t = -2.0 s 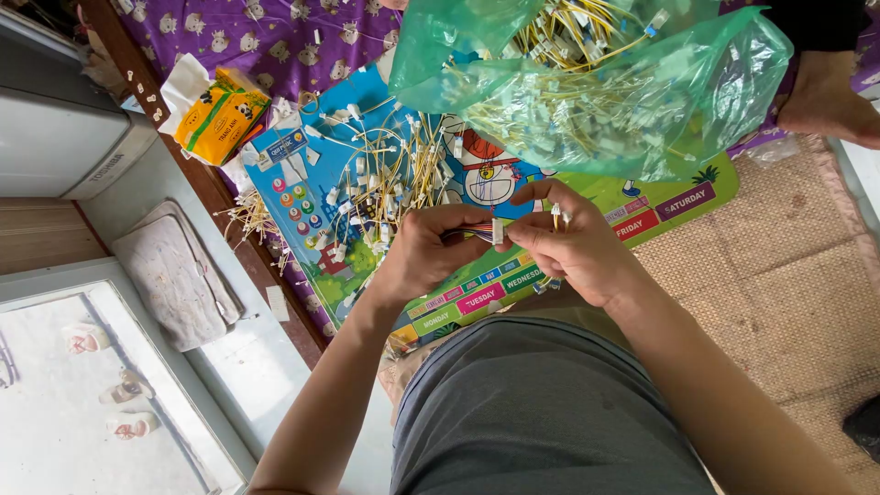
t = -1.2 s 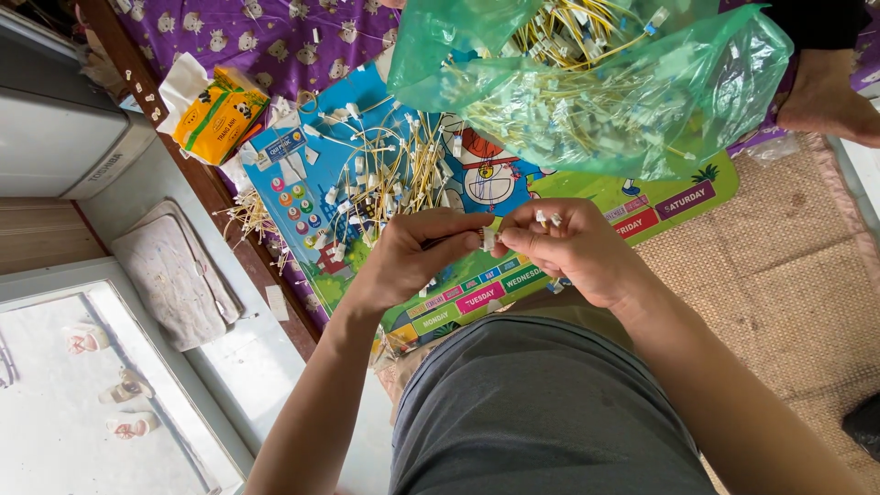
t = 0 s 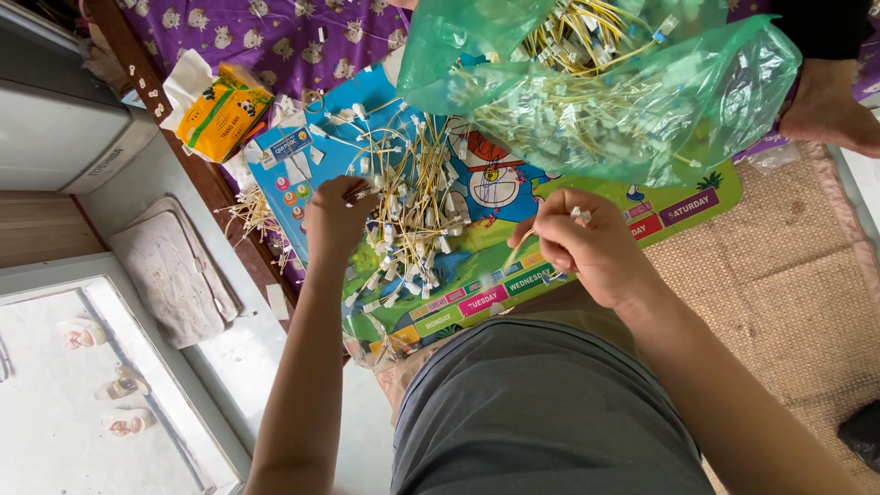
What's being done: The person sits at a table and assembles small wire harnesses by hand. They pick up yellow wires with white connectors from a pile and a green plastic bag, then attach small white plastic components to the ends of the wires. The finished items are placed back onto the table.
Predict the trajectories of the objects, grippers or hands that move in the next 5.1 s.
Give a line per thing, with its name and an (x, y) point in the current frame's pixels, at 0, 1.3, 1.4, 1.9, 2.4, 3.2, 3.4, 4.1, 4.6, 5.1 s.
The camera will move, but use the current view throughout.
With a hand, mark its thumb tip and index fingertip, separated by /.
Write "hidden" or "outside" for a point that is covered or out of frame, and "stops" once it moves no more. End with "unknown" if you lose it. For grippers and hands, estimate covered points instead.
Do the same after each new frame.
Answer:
white connector with multicoloured wires: (360, 194) hidden hidden hidden (528, 206) (514, 249) (512, 251) (512, 263) (504, 247) (500, 249)
bunch of yellow wires with white connectors: (569, 241) (572, 262) (572, 261) (561, 256) (562, 257) (568, 258) (573, 257) (573, 258) (573, 255) (557, 254)
left hand: (374, 197)/(364, 185) (487, 174)/(490, 174) (486, 171)/(491, 175) (476, 171)/(481, 170) (523, 211)/(530, 202) (509, 237)/(522, 227) (513, 238)/(522, 230) (508, 249)/(517, 238) (515, 287)/(522, 227) (500, 252)/(507, 238)
right hand: (533, 225)/(539, 231) (529, 251)/(525, 245) (530, 246)/(526, 240) (523, 234)/(519, 232) (532, 216)/(529, 214) (532, 235)/(524, 239) (529, 233)/(521, 240) (528, 242)/(518, 249) (528, 237)/(516, 238) (513, 237)/(501, 243)

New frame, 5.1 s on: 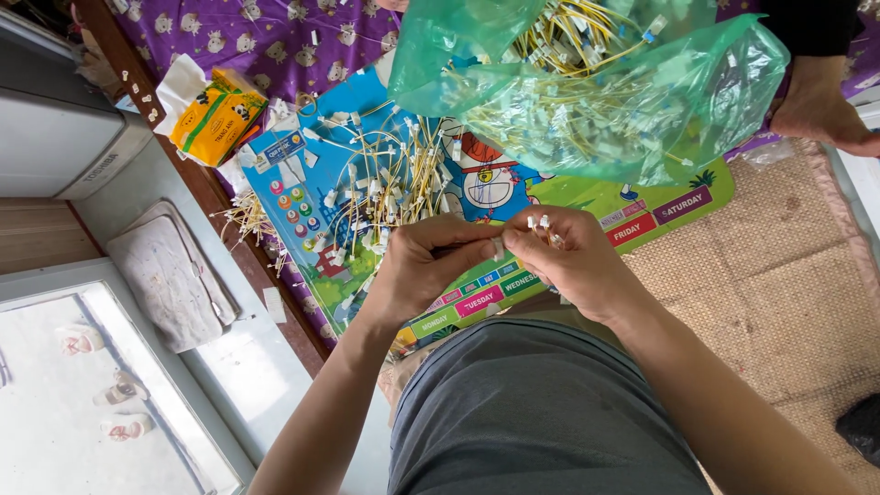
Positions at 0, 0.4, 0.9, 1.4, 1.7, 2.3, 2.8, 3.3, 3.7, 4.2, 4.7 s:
white connector with multicoloured wires: (495, 247) (347, 210) (345, 211) (390, 240) (400, 215) (440, 197) (498, 202) (505, 205) (513, 208) (527, 214) (511, 218)
bunch of yellow wires with white connectors: (553, 252) (553, 251) (552, 237) (516, 257) (521, 250) (563, 247) (642, 239) (659, 229) (649, 241) (585, 245) (592, 251)
left hand: (495, 250)/(502, 236) (364, 213)/(353, 212) (355, 214)/(356, 213) (414, 239)/(415, 235) (416, 219)/(420, 225) (455, 200)/(456, 210) (491, 207)/(486, 208) (540, 228)/(535, 230) (522, 210)/(521, 204) (530, 218)/(534, 203) (518, 235)/(524, 218)
right hand: (508, 236)/(496, 241) (549, 198)/(554, 217) (522, 197)/(525, 215) (473, 260)/(482, 259) (485, 225)/(496, 228) (515, 226)/(511, 207) (594, 212)/(595, 198) (627, 202)/(635, 199) (605, 218)/(599, 214) (539, 212)/(539, 207) (544, 223)/(538, 221)

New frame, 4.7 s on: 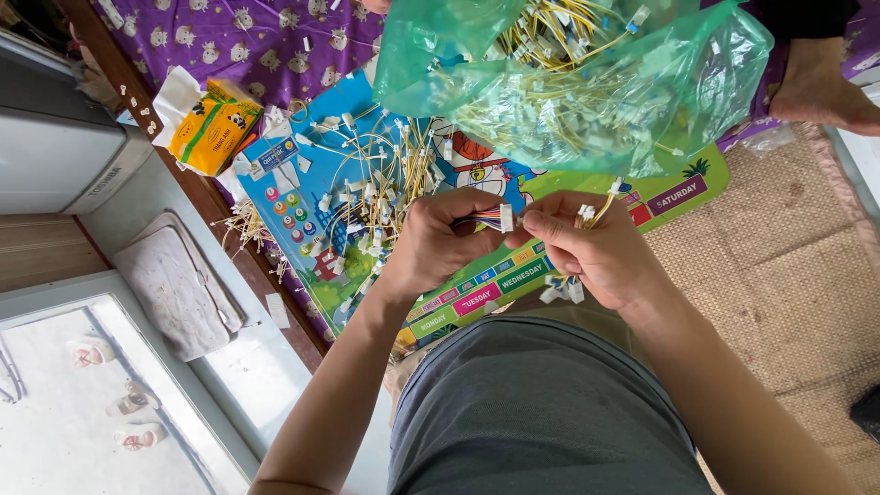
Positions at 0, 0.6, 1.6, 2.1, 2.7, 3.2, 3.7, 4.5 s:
white connector with multicoloured wires: (495, 217) (503, 232) (406, 237) (428, 228) (459, 218) (485, 209) (476, 224) (478, 244)
bunch of yellow wires with white connectors: (577, 247) (581, 245) (573, 236) (515, 246) (551, 253) (534, 246) (541, 243) (552, 252)
left hand: (503, 234)/(508, 217) (507, 258)/(514, 216) (423, 238)/(423, 221) (434, 233)/(446, 222) (472, 199)/(472, 194) (489, 212)/(491, 204) (477, 230)/(484, 216) (470, 247)/(484, 229)
right hand: (528, 221)/(523, 219) (527, 221)/(517, 225) (553, 180)/(547, 180) (473, 242)/(464, 222) (508, 243)/(505, 237) (499, 214)/(493, 217) (497, 225)/(498, 198) (498, 241)/(489, 242)

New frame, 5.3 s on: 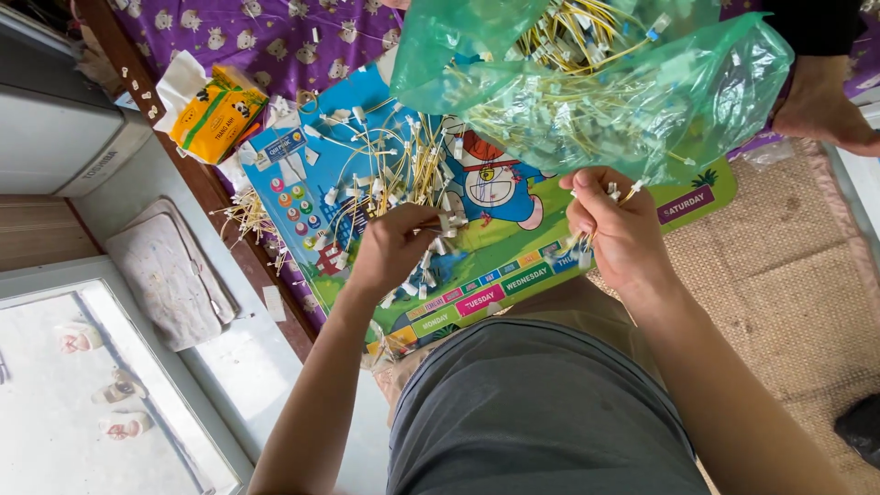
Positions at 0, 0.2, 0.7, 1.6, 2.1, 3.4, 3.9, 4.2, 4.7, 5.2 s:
white connector with multicoloured wires: (432, 226) (440, 222) (489, 193) (502, 222) (500, 237) (367, 141) (396, 166) (415, 173) (491, 163) (502, 209)
bunch of yellow wires with white connectors: (595, 224) (552, 237) (551, 258) (547, 256) (556, 251) (568, 237) (512, 249) (571, 248) (576, 242) (550, 254)
left hand: (437, 229)/(444, 217) (440, 223)/(454, 206) (484, 198)/(490, 194) (503, 225)/(513, 211) (497, 234)/(510, 219) (381, 152)/(370, 151) (417, 166)/(424, 178) (437, 164)/(433, 160) (497, 177)/(485, 175) (502, 220)/(502, 209)
right hand: (580, 176)/(571, 178) (519, 208)/(511, 206) (514, 242)/(516, 240) (516, 225)/(507, 224) (513, 224)/(508, 233) (548, 196)/(546, 209) (465, 235)/(461, 228) (532, 243)/(526, 236) (535, 224)/(529, 221) (520, 219)/(510, 217)

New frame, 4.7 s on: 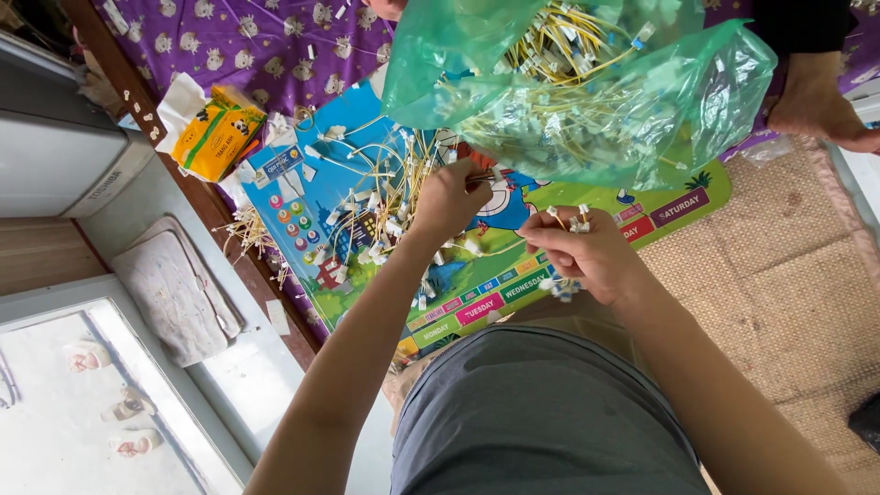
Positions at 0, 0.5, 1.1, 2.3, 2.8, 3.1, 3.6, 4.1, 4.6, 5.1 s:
white connector with multicoloured wires: (485, 175) (495, 221) (492, 234) (495, 258) (381, 179) (434, 208) (487, 183) (484, 176) hidden hidden
bunch of yellow wires with white connectors: (569, 252) (545, 264) (549, 268) (553, 263) (576, 241) (564, 244) (556, 255) (561, 254) (560, 258) (565, 261)
left hand: (492, 188)/(479, 186) (495, 232)/(495, 222) (495, 242)/(502, 228) (496, 263)/(504, 249) (379, 183)/(379, 176) (440, 204)/(450, 194) (489, 189)/(490, 180) (490, 187)/(487, 184) (496, 185)/(492, 180) (496, 191)/(498, 184)
right hand: (528, 235)/(523, 231) (514, 230)/(504, 228) (517, 235)/(504, 232) (513, 254)/(507, 252) (557, 203)/(555, 208) (545, 192)/(530, 203) (516, 231)/(515, 229) (524, 216)/(521, 214) (527, 216)/(523, 214) (532, 219)/(527, 218)

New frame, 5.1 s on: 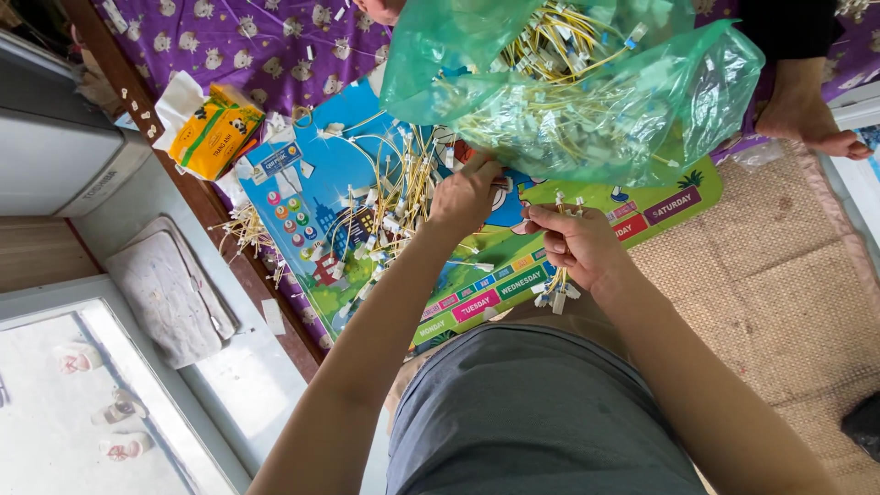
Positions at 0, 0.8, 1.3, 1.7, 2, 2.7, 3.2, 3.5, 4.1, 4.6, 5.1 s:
white connector with multicoloured wires: hidden (470, 230) (483, 261) (468, 268) (400, 281) (355, 191) (337, 222) (421, 250) (494, 177) (497, 190) (486, 203)
bunch of yellow wires with white connectors: (562, 253) (531, 261) (543, 290) (532, 288) (479, 273) (530, 245) (525, 242) (508, 254) (554, 269) (549, 255) (527, 251)
left hand: (495, 185)/(496, 179) (471, 233)/(477, 216) (479, 262)/(491, 253) (465, 271)/(474, 254) (404, 284)/(411, 267) (366, 197)/(358, 187) (337, 228)/(336, 223) (418, 258)/(425, 249) (495, 182)/(499, 177) (503, 195)/(506, 191) (490, 215)/(498, 208)
right hand: (530, 211)/(525, 210) (497, 229)/(488, 227) (513, 260)/(503, 265) (506, 260)/(497, 264) (443, 265)/(439, 261) (518, 193)/(511, 201) (495, 196)/(494, 201) (459, 239)/(459, 238) (511, 247)/(512, 260) (518, 220)/(514, 223) (509, 211)/(502, 214)

